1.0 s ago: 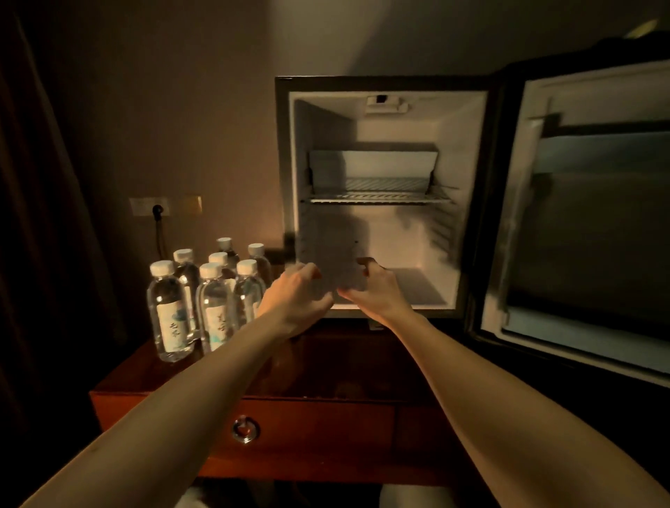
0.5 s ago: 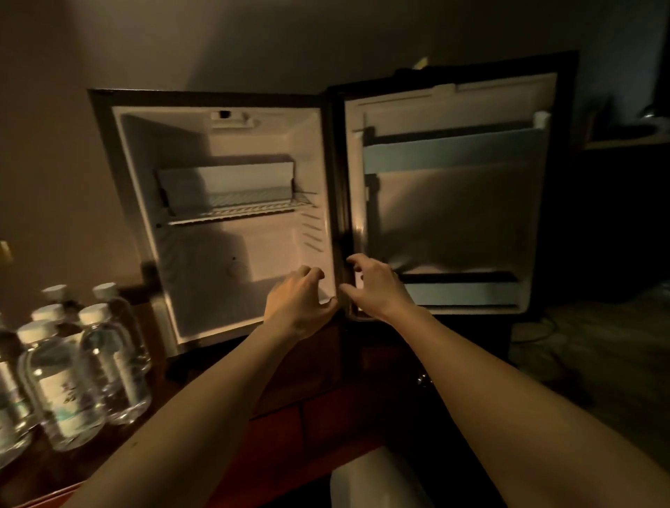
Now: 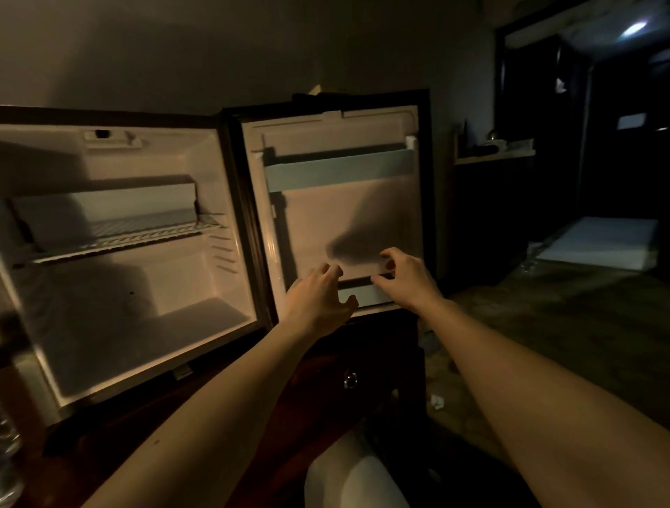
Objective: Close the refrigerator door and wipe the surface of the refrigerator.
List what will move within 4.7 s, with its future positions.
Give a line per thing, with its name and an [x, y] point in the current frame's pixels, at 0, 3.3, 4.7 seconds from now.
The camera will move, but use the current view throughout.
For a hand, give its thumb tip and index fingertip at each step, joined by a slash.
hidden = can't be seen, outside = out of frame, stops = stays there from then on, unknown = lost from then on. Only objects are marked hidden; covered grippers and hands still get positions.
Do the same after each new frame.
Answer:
mini fridge door: [337, 206] [169, 265] [145, 242]
left hand: [360, 294]/[345, 267] [259, 310]/[247, 285] [114, 391]/[87, 361]
right hand: [373, 276]/[379, 252] [254, 274]/[253, 272] [145, 337]/[136, 324]

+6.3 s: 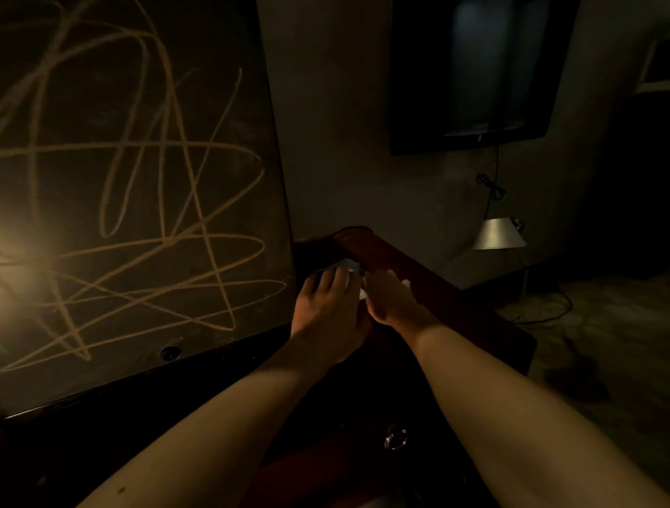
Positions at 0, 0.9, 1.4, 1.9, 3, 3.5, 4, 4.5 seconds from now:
light blue cloth: [361, 281] [388, 300] [212, 322] [68, 365] [78, 380] outside outside outside
left hand: [367, 308]/[353, 275] [383, 336]/[367, 302] [186, 290]/[191, 281] outside [57, 297]/[60, 287] outside outside outside
right hand: [365, 293]/[364, 280] [393, 219]/[386, 236] [273, 187]/[261, 188] [183, 210]/[182, 231] [74, 240]/[95, 212] outside outside outside

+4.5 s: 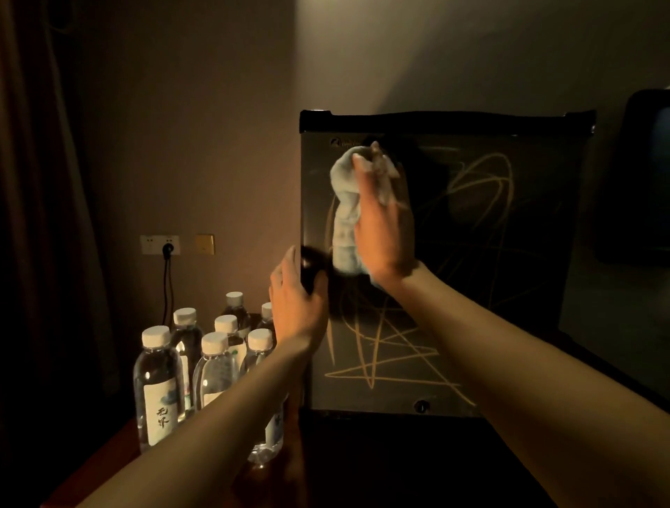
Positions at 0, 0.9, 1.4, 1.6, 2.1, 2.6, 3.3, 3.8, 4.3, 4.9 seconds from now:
light blue cloth: [354, 212] [352, 220] [359, 234] [365, 222] [356, 319] [351, 344] [343, 280] [355, 328] [403, 268] [413, 284]
left hand: [320, 273]/[297, 245] [340, 274]/[318, 243] [337, 288]/[316, 248] [334, 290]/[318, 250] [321, 304]/[314, 292] [337, 341]/[326, 325] [327, 367]/[321, 344] [339, 366]/[327, 343] [351, 366]/[341, 337] [368, 400]/[355, 366]
right hand: [371, 196]/[359, 154] [362, 200]/[357, 160] [362, 211]/[357, 168] [374, 199]/[367, 154] [340, 301]/[336, 266] [336, 329]/[330, 295] [338, 263]/[332, 218] [350, 328]/[327, 296] [402, 247]/[406, 210] [389, 291]/[409, 229]

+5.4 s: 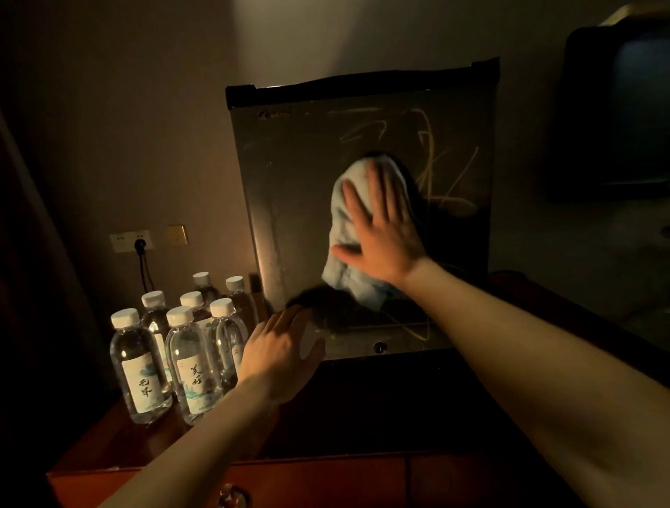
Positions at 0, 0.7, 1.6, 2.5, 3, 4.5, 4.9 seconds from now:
light blue cloth: [363, 233] [410, 204] [318, 211] [319, 186] [387, 174] [450, 195] [443, 266]
left hand: [321, 339]/[309, 307] [337, 349]/[323, 317] [322, 348]/[309, 318] [317, 351]/[305, 324] [337, 350]/[327, 322] [388, 348]/[378, 321] [383, 351]/[370, 324]
right hand: [336, 246]/[349, 184] [388, 201]/[404, 152] [293, 211]/[289, 160] [301, 168]/[292, 117] [362, 158]/[378, 107] [433, 173]/[446, 132] [424, 254]/[435, 216]

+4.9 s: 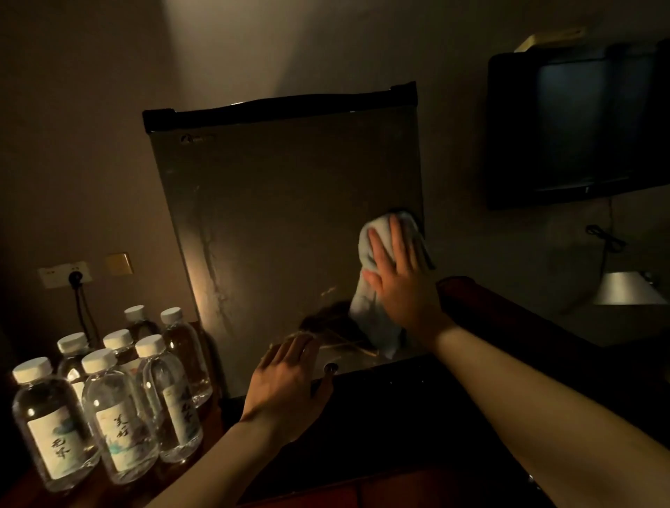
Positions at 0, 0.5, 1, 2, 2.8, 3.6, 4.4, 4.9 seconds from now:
light blue cloth: [385, 281] [370, 269] [318, 333] [281, 363] [398, 330] [391, 347] [397, 336] [291, 282]
left hand: [329, 375]/[317, 346] [321, 381]/[308, 353] [293, 388]/[278, 364] [250, 401]/[236, 378] [299, 383]/[284, 363] [304, 391]/[288, 366] [314, 388]/[298, 365] [283, 397]/[269, 377]
right hand: [367, 270]/[374, 232] [353, 252]/[358, 212] [304, 322]/[291, 297] [274, 369]/[245, 349] [387, 342]/[362, 314] [385, 366]/[354, 338] [385, 362]/[368, 317] [276, 282]/[254, 249]

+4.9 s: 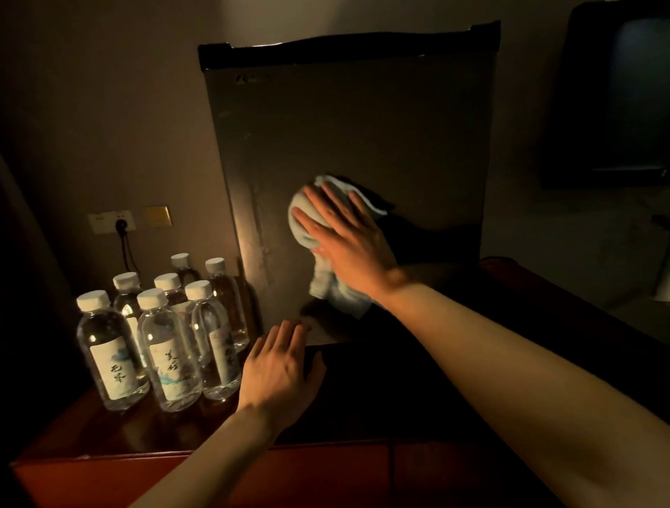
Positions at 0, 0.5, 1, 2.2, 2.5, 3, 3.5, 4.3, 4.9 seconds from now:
light blue cloth: [333, 243] [279, 306] [272, 162] [406, 156] [386, 158] [304, 222] [461, 254] [597, 343] [611, 386]
left hand: [319, 355]/[304, 335] [296, 368]/[285, 345] [282, 371]/[269, 345] [334, 321]/[320, 282] [336, 324]/[322, 284] [324, 337]/[307, 314] [402, 336]/[386, 305] [577, 349]/[567, 321] [562, 347]/[544, 311]
right hand: [317, 241]/[298, 206] [263, 299]/[245, 290] [255, 150]/[230, 102] [397, 138]/[406, 88] [365, 142]/[364, 90] [296, 221]/[264, 188] [460, 237]/[436, 214] [585, 317]/[581, 294] [549, 321]/[554, 312]

